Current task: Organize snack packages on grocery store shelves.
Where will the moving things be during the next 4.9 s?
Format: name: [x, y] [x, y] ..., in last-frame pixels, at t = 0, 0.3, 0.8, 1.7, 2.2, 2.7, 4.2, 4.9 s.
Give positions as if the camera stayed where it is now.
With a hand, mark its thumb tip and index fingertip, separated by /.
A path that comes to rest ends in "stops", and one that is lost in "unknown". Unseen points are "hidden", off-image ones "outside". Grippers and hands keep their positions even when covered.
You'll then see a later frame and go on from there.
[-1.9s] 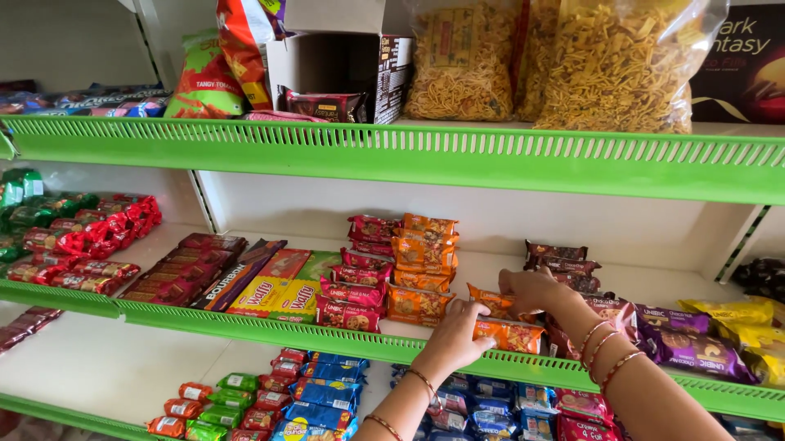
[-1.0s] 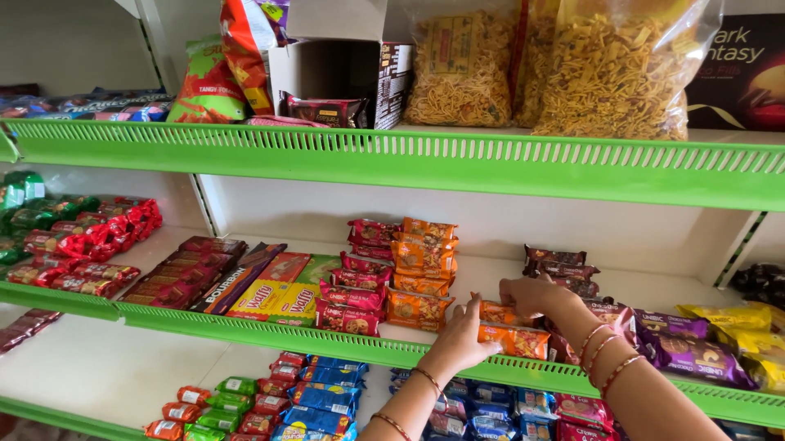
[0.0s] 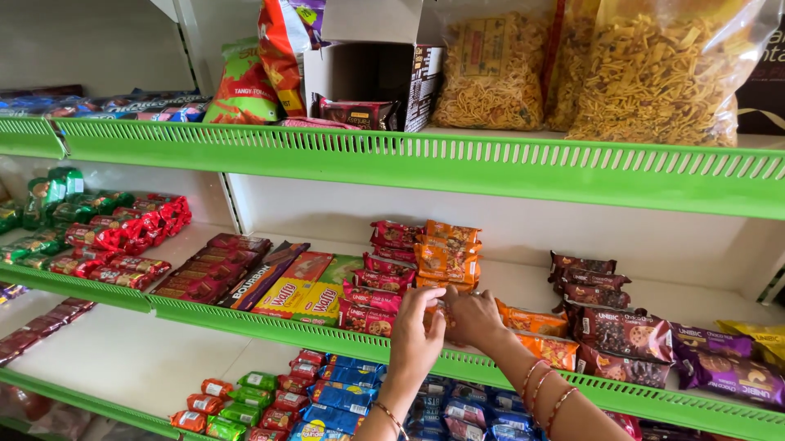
orange cookie packet: [442, 312] [448, 304] [523, 264] [529, 282] [530, 301] [531, 300] [539, 292] [539, 292]
orange cookie packet: [446, 262] [446, 262] [446, 262] [446, 262] [446, 262] [446, 262] [459, 245] [542, 272]
left hand: [441, 313]/[440, 288] [440, 310]/[434, 282] [508, 276]/[504, 245] [506, 283]/[507, 262] [508, 302]/[507, 286] [507, 301]/[498, 280] [436, 253]/[436, 228] [506, 256]/[510, 258]
right hand: [443, 328]/[453, 296] [453, 323]/[463, 289] [536, 278]/[536, 248] [539, 286]/[536, 264] [543, 310]/[536, 289] [545, 299]/[536, 289] [477, 257]/[478, 243] [554, 272]/[562, 271]

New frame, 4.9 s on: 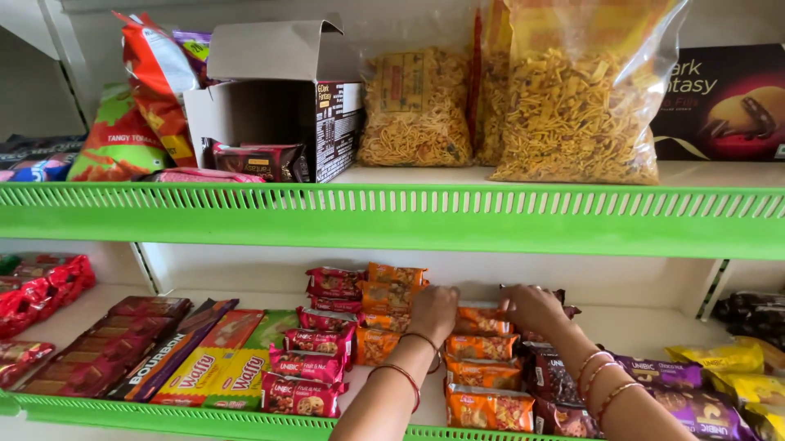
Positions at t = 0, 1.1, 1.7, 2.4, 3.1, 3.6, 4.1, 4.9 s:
orange cookie packet: [481, 322] [466, 330] stops
orange cookie packet: [379, 347] [379, 347] [368, 349] [392, 341] [471, 268] [482, 294] [478, 304] [467, 307]
left hand: [447, 298]/[452, 299] [347, 305]/[352, 291] [347, 346]/[356, 316] [378, 349]/[381, 314] [456, 280]/[453, 250] [464, 298]/[457, 280] [458, 302]/[452, 297] [377, 304]/[382, 282]
right hand: [498, 312]/[506, 309] [418, 314]/[416, 298] [386, 364]/[389, 322] [418, 353]/[405, 313] [485, 282]/[481, 249] [502, 295]/[495, 275] [497, 309]/[483, 296] outside

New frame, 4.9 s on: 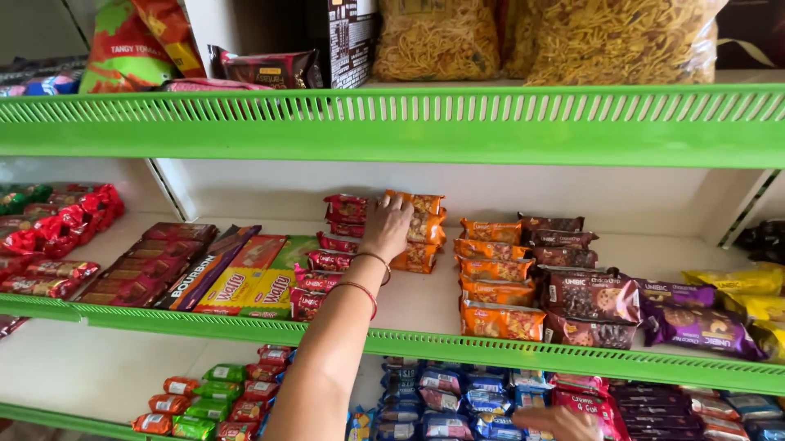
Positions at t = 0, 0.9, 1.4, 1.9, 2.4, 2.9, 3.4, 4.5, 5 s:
orange cookie packet: [421, 225] [471, 229] [513, 232] [497, 188] [495, 184] [488, 191] [471, 201] [468, 212] [488, 213]

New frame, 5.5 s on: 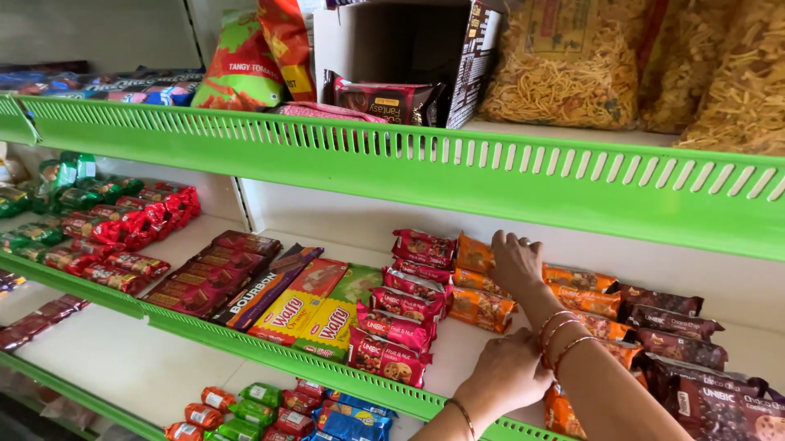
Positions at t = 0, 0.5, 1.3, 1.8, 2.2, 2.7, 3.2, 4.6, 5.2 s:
orange cookie packet: [481, 256] [509, 231] [613, 266] [623, 266] [602, 256] [596, 268] [599, 278] stops
orange cookie packet: [477, 282] [477, 282] [477, 282] [477, 282] [477, 282] [477, 282] [496, 288] outside outside
left hand: [552, 367]/[541, 353] [551, 366]/[544, 325] [600, 266]/[574, 245] [598, 273]/[573, 230] [592, 255]/[568, 242] [576, 264]/[553, 239] [490, 289]/[490, 283] outside/[632, 397] outside
right hand: [487, 267]/[499, 243] [513, 248]/[524, 225] [645, 267]/[639, 245] [647, 269]/[636, 247] [628, 255]/[629, 243] [617, 272]/[626, 258] [596, 249]/[607, 234] outside/[660, 389] outside

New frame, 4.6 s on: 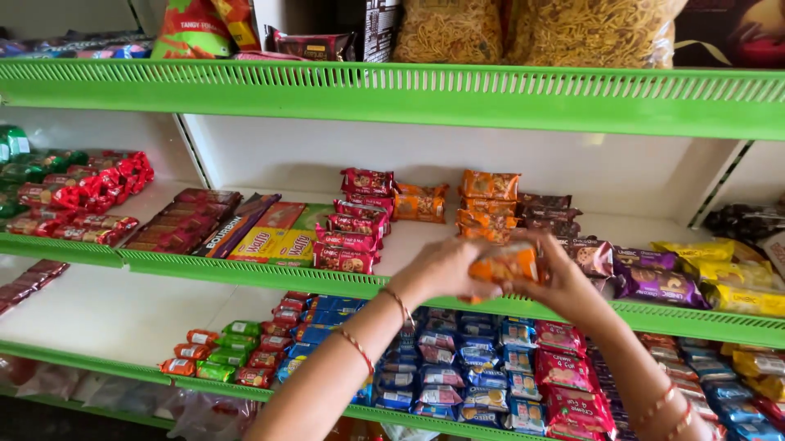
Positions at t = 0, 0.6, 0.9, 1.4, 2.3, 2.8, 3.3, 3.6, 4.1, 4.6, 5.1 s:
orange cookie packet: [504, 266] [488, 349] [490, 351] [500, 243] [493, 201] [485, 199] [485, 199] [485, 199] hidden hidden hidden
orange cookie packet: [420, 207] [420, 207] [420, 207] [420, 207] [420, 207] [420, 207] [418, 215] [425, 192] [493, 176] [492, 184] [487, 197]
left hand: [496, 296]/[500, 248] [488, 337]/[473, 320] [486, 347]/[465, 328] [497, 257]/[487, 232] [476, 212]/[467, 201] [437, 214]/[436, 195] [414, 210]/[412, 204] [422, 221]/[413, 193] [493, 217]/[489, 180] [478, 199]/[470, 188] [474, 214]/[463, 201]
right hand: [506, 286]/[513, 238] [513, 337]/[500, 324] [526, 334]/[511, 332] [523, 278]/[522, 241] [513, 212]/[511, 203] [518, 209]/[518, 189] [521, 230]/[517, 207] [542, 218]/[534, 198] [515, 202]/[514, 182] [522, 204]/[519, 195] [516, 220]/[520, 204]

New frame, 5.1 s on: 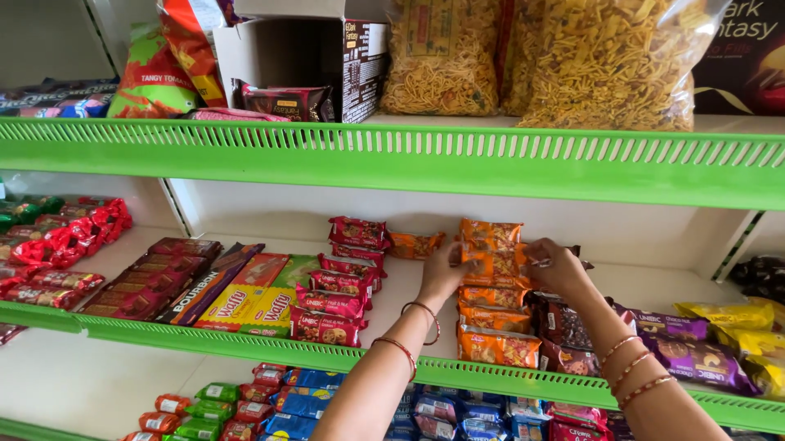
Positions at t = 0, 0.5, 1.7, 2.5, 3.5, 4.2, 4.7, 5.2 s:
orange cookie packet: [494, 263] [492, 267] [492, 267] [492, 267] [484, 209] [492, 241] [487, 253] [487, 253]
orange cookie packet: [415, 245] [418, 250] [497, 250] [493, 278] stops
orange cookie packet: hidden hidden [406, 248] [406, 248] [406, 248] [406, 248] [418, 252] [417, 263]
left hand: [478, 262]/[465, 247] [429, 253]/[425, 231] [490, 254]/[474, 232] [475, 252]/[456, 245] [510, 208]/[503, 208] [473, 244]/[463, 232] [409, 239]/[414, 227] [413, 249]/[418, 248]
right hand: [524, 268]/[527, 250] [535, 265]/[536, 252] [515, 260]/[513, 234] [530, 264]/[532, 250] [519, 208]/[513, 197] [526, 245]/[521, 238] [584, 250]/[582, 228] [622, 332]/[610, 300]

